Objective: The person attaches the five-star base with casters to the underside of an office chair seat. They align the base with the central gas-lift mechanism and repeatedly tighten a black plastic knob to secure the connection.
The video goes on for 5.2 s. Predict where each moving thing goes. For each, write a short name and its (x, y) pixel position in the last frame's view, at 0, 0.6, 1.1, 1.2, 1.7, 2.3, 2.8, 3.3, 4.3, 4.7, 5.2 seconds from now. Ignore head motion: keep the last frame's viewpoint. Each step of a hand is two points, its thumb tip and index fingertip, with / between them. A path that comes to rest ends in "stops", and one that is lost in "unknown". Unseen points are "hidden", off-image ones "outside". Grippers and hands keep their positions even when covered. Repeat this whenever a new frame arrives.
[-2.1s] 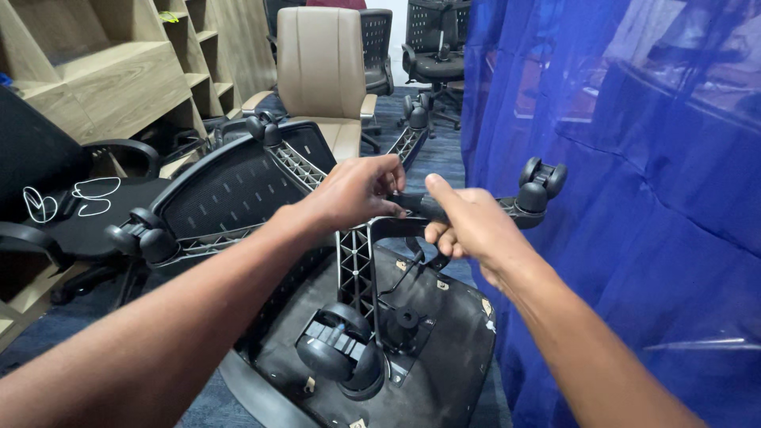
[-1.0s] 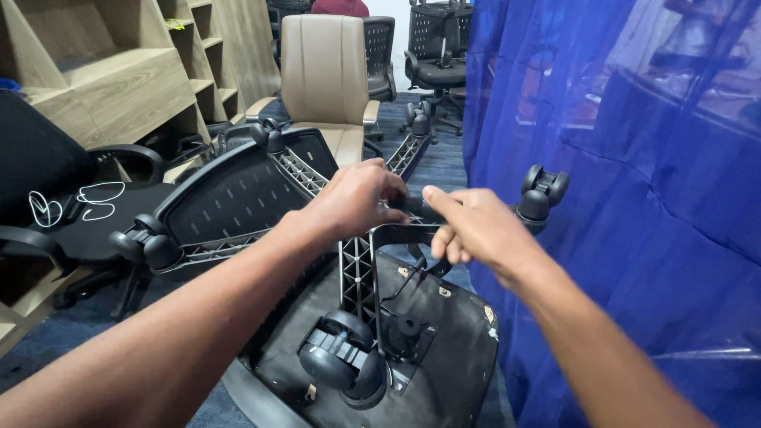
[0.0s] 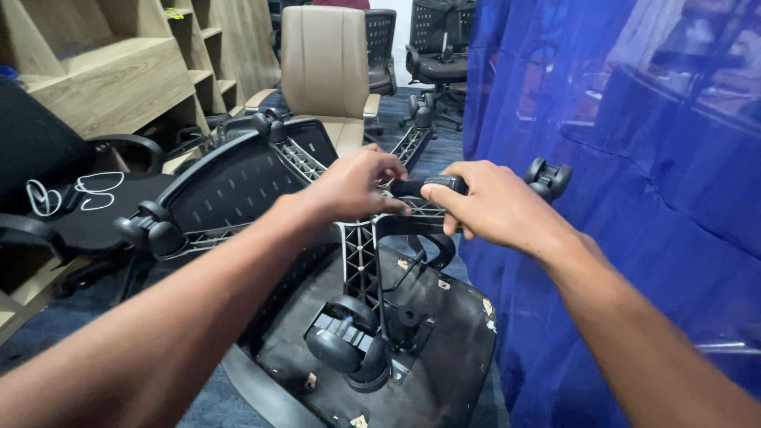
left hand: (408, 215)/(400, 178) (403, 208)/(389, 183) (399, 213)/(392, 195) (397, 221)/(392, 190) (397, 211)/(399, 189) (396, 207)/(394, 185) (391, 205)/(396, 188) (384, 202)/(383, 193) (388, 202)/(383, 182) (396, 215)/(389, 177) (397, 210)/(396, 179)
right hand: (430, 192)/(444, 207) (421, 194)/(429, 169) (394, 209)/(413, 178) (418, 212)/(424, 204) (407, 208)/(416, 186) (422, 207)/(431, 192) (398, 201)/(409, 174) (404, 204)/(421, 171) (419, 175)/(423, 218) (415, 175)/(415, 200) (410, 188)/(414, 198)

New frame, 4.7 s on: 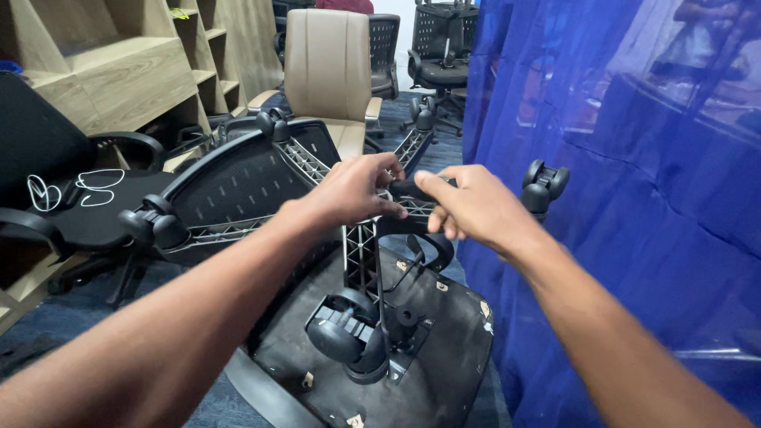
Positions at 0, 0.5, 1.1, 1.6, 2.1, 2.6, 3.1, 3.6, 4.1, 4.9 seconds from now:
black-handled screwdriver: (409, 188) (408, 187) (409, 191) (420, 190) (423, 191) (424, 195) (425, 200) (411, 191) (420, 191) (415, 195)
left hand: (398, 216)/(391, 178) (399, 211)/(398, 181) (401, 209)/(396, 179) (397, 209)/(398, 181) (400, 206)/(403, 188) (399, 203)/(394, 192) (394, 208)/(389, 192) (398, 210)/(387, 180) (400, 214)/(394, 180) (397, 209)/(395, 180)
right hand: (419, 176)/(417, 201) (414, 190)/(417, 200) (416, 187)/(421, 216) (427, 203)/(435, 203) (418, 205)/(430, 192) (425, 198)/(431, 216) (437, 180)/(424, 218) (421, 183)/(417, 200) (420, 196)/(423, 200) (426, 173)/(418, 205)

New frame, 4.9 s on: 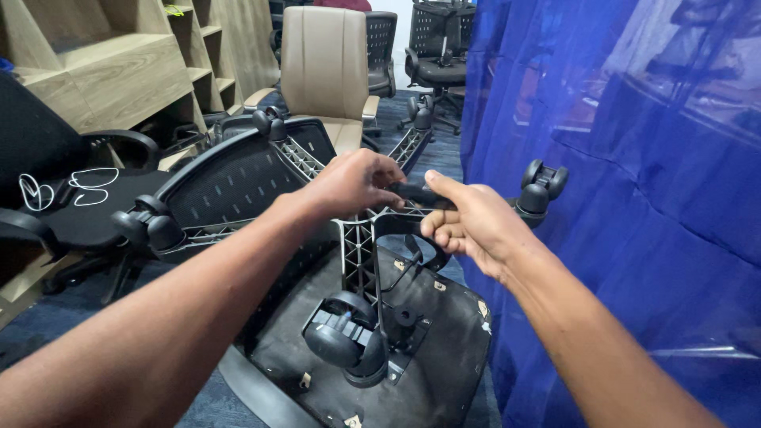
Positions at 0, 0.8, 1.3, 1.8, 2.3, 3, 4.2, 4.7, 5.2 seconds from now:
black-handled screwdriver: (417, 195) (420, 191) (417, 201) (419, 197) (419, 194) (444, 185) (429, 210) (412, 214) (405, 206)
five-star chair base with casters: (357, 220) (357, 213) (353, 220) (352, 231) (362, 204) (363, 198) (349, 197) (354, 211) (347, 250)
left hand: (399, 209)/(398, 180) (398, 206)/(400, 190) (397, 211)/(397, 186) (404, 207)/(398, 183) (398, 227)/(347, 181) (362, 252)/(343, 208) (297, 227)/(325, 199) (376, 238)/(376, 221) (384, 238)/(382, 211)
right hand: (429, 172)/(421, 204) (415, 191)/(419, 211) (425, 179)/(423, 219) (428, 174)/(415, 211) (426, 198)/(426, 215) (449, 193)/(464, 206) (421, 222)/(440, 233) (406, 230)/(417, 213) (403, 217)/(427, 188)

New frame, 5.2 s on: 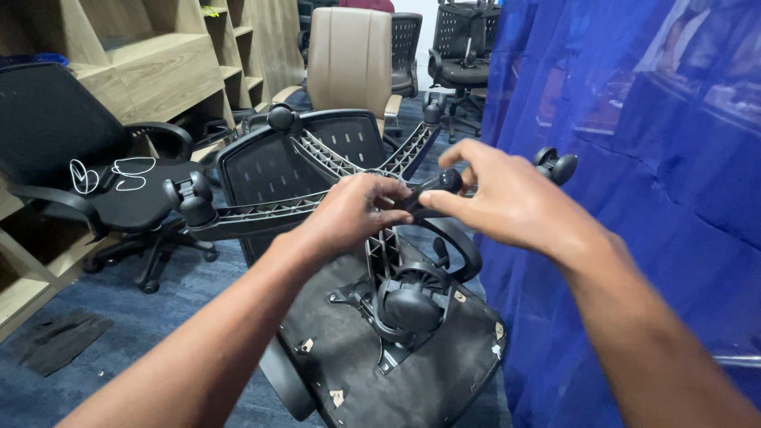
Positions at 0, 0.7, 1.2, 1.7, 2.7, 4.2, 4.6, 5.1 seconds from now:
black-handled screwdriver: (430, 190) (433, 190) (420, 181) (412, 174) (399, 169) (358, 180) (358, 191) (364, 196)
left hand: (409, 221)/(407, 196) (414, 225)/(409, 208) (403, 202)/(405, 191) (407, 208)/(403, 189) (400, 207)/(391, 168) (380, 185)/(372, 150) (361, 195)/(379, 159) (359, 192)/(376, 171)
right hand: (430, 198)/(454, 173) (433, 199)/(435, 176) (415, 202)/(415, 162) (409, 196)/(402, 155) (381, 181)/(419, 179) (347, 222)/(353, 207) (356, 229)/(344, 210) (355, 229)/(352, 203)

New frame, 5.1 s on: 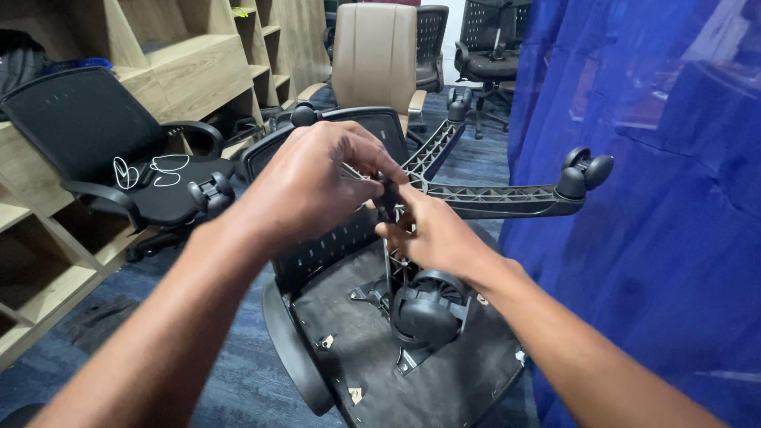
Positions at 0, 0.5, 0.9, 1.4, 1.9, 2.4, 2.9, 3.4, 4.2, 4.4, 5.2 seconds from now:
black-handled screwdriver: (388, 199) (374, 198) (386, 176) (403, 197) (408, 202) (411, 206) (395, 195) (373, 177) (375, 194) (373, 180) (374, 194)
five-star chair base with casters: (401, 195) (401, 195) (395, 205) (394, 216) (398, 214) (389, 223) (388, 216) (388, 200) stops
left hand: (382, 194)/(401, 174) (375, 180)/(366, 157) (400, 179)/(378, 157) (414, 174)/(379, 159) (411, 177)/(386, 160) (408, 182)/(396, 158) (386, 169)/(376, 140) (396, 181)/(406, 146) (374, 180)/(366, 162) (380, 182)/(382, 152) (376, 187)/(364, 163)
right hand: (379, 232)/(376, 205) (367, 221)/(367, 185) (369, 212)/(391, 186) (380, 213)/(400, 191) (400, 230)/(415, 213) (393, 226)/(395, 208) (370, 225)/(372, 203) (372, 218)/(365, 211) (365, 226)/(358, 203) (373, 217)/(364, 199) (356, 224)/(374, 198)

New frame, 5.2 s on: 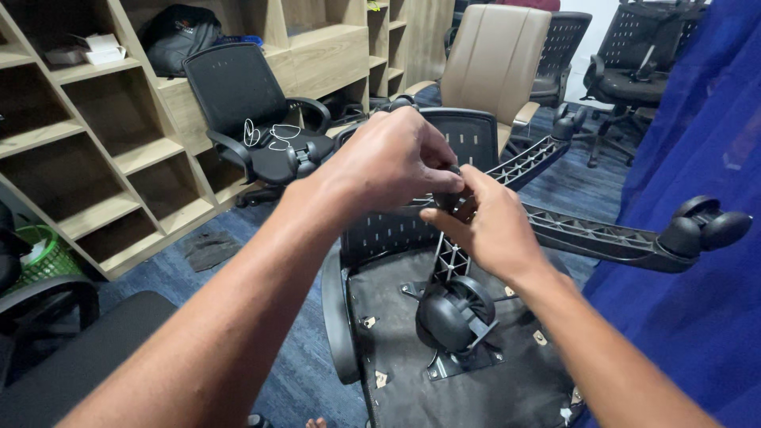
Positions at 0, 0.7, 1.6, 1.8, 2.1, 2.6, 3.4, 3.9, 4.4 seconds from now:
left hand: (453, 186)/(446, 162) (452, 192)/(467, 160) (446, 186)/(453, 157) (455, 182)/(468, 148) (449, 184)/(453, 158) (450, 190)/(459, 170) (439, 194)/(467, 185) (440, 181)/(456, 158) (476, 181)/(446, 171)
right hand: (426, 219)/(449, 198) (433, 219)/(447, 204) (435, 220)/(454, 200) (436, 220)/(435, 206) (429, 218)/(451, 196) (431, 222)/(450, 201) (440, 228)/(442, 207) (434, 216)/(458, 197) (433, 213)/(448, 189)

